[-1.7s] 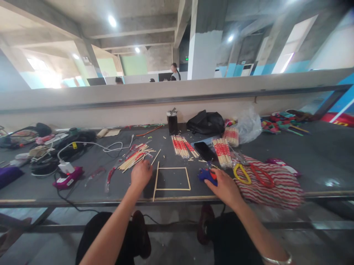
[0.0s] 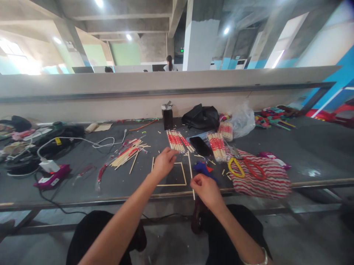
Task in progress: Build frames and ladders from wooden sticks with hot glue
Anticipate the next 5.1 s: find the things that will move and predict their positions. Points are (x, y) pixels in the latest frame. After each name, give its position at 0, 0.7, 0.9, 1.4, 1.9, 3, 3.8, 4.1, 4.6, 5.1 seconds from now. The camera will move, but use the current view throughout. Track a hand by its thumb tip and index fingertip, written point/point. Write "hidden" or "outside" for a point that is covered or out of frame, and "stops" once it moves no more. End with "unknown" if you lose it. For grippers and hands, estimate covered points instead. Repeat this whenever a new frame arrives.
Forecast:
single wooden stick: (191, 175) (185, 170) (184, 171) (184, 173) stops
left hand: (174, 158)/(179, 154) (181, 158)/(184, 158) (180, 157)/(183, 158) (180, 157)/(183, 158) (180, 157)/(182, 158) (180, 157)/(183, 158) (180, 158)/(183, 158) (180, 158)/(183, 158) (180, 158)/(182, 158) (155, 158)/(156, 160)
right hand: (193, 181)/(193, 185) (189, 181)/(189, 186) (188, 182)/(188, 185) (189, 189)/(189, 190) (188, 189)/(188, 191) (188, 189)/(188, 191) (188, 189)/(187, 191) (188, 189)/(188, 191) (189, 188)/(188, 192) (192, 178)/(195, 183)

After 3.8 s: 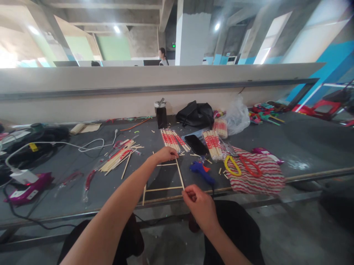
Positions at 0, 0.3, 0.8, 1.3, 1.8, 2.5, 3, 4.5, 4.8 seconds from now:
wooden stick ladder frame: (163, 177) (163, 177) (163, 177) (163, 177) (163, 177) (164, 173) (165, 176) (157, 180) (161, 187)
single wooden stick: (180, 175) (181, 176) (181, 176) (181, 177) (180, 178) (182, 174) (183, 177) (184, 185) (187, 191)
left hand: (175, 158)/(178, 158) (176, 158)/(178, 158) (175, 158)/(178, 158) (149, 160)/(150, 162) (149, 174)/(144, 179) (148, 169)/(146, 173) (151, 175)/(147, 176) (138, 193)/(131, 170) (142, 201)/(140, 177)
right hand: (185, 192)/(185, 194) (185, 192)/(185, 194) (186, 191)/(185, 195) (190, 180)/(192, 185) (180, 174)/(185, 179) (183, 172)/(185, 177) (183, 176)/(185, 181) (179, 178)/(186, 186) (186, 178)/(190, 190)

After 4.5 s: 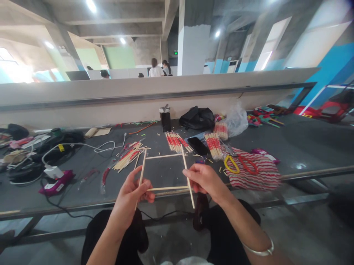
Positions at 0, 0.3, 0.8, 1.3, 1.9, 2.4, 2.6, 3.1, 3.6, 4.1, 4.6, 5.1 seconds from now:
wooden stick ladder frame: (165, 172) (169, 177) (175, 195) (178, 213) (176, 199) (174, 204) (175, 206) (174, 205) (176, 206) (178, 206) (178, 207) (180, 199)
single wooden stick: (188, 176) (190, 178) (194, 178) (190, 184) (175, 186) (173, 185) (173, 187) (176, 194) (178, 195) (178, 189) (177, 182) (179, 174)
left hand: (151, 182)/(143, 165) (154, 188)/(150, 171) (160, 214)/(166, 232) (164, 241)/(174, 261) (175, 196)/(179, 187) (169, 189)/(174, 185) (169, 191)/(174, 189) (174, 198)/(177, 196) (178, 199)/(181, 198) (177, 193)/(179, 192) (174, 187)/(177, 187) (167, 185)/(177, 182)
right hand: (183, 170)/(189, 178) (189, 169)/(193, 179) (198, 178)/(194, 174) (193, 185)/(193, 182) (179, 189)/(178, 187) (175, 189)/(174, 188) (177, 190)/(175, 190) (178, 198)/(179, 198) (182, 198)/(184, 200) (182, 191)/(181, 196) (178, 186)/(177, 187) (179, 179)/(179, 176)

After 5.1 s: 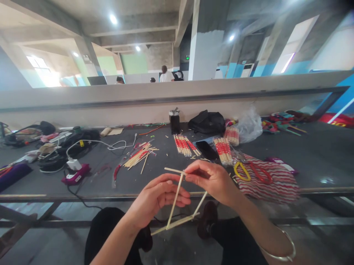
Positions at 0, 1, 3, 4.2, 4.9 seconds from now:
blue hot glue gun: (208, 172) (208, 172) (211, 158) (199, 156) (199, 156)
wooden stick ladder frame: (186, 198) (189, 185) (173, 182) stops
single wooden stick: (186, 174) (183, 162) (164, 163) (168, 162) (168, 162)
left hand: (175, 183)/(184, 181) (185, 165)/(194, 163) (169, 160)/(168, 162) (172, 161)/(174, 162) (174, 161)/(174, 163)
right hand: (186, 178)/(186, 176) (183, 164)/(181, 155) (209, 162)/(211, 154) (176, 160)/(173, 159) (175, 160)/(173, 162)

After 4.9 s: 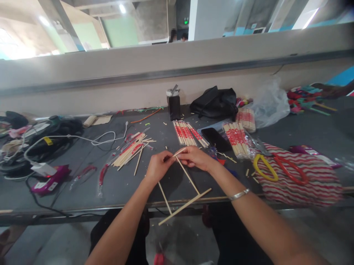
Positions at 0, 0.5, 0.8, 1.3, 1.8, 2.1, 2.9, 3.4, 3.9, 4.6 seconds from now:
blue hot glue gun: (219, 162) (219, 162) (219, 162) (219, 162) (215, 163) (215, 164) (207, 157) (202, 155) stops
right hand: (176, 158)/(174, 159) (176, 158)/(176, 160) (177, 157)/(176, 160) (181, 155)/(183, 159) (213, 164)/(215, 154) (221, 168)/(220, 156) (206, 162)/(200, 169) (201, 162)/(199, 169) stops

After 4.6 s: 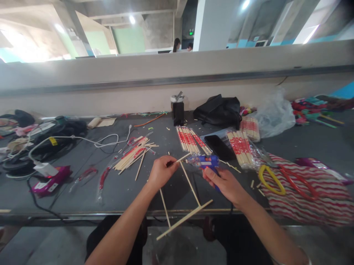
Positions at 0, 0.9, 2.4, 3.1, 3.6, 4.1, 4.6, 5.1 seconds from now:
blue hot glue gun: (209, 163) (212, 161) (218, 175) (221, 179) stops
left hand: (177, 163)/(178, 165) (178, 164)/(178, 165) (171, 165)/(175, 165) stops
right hand: (205, 168)/(206, 179) (214, 163)/(210, 177) (215, 178)/(222, 171) (183, 178)/(187, 179) (184, 175)/(185, 178) stops

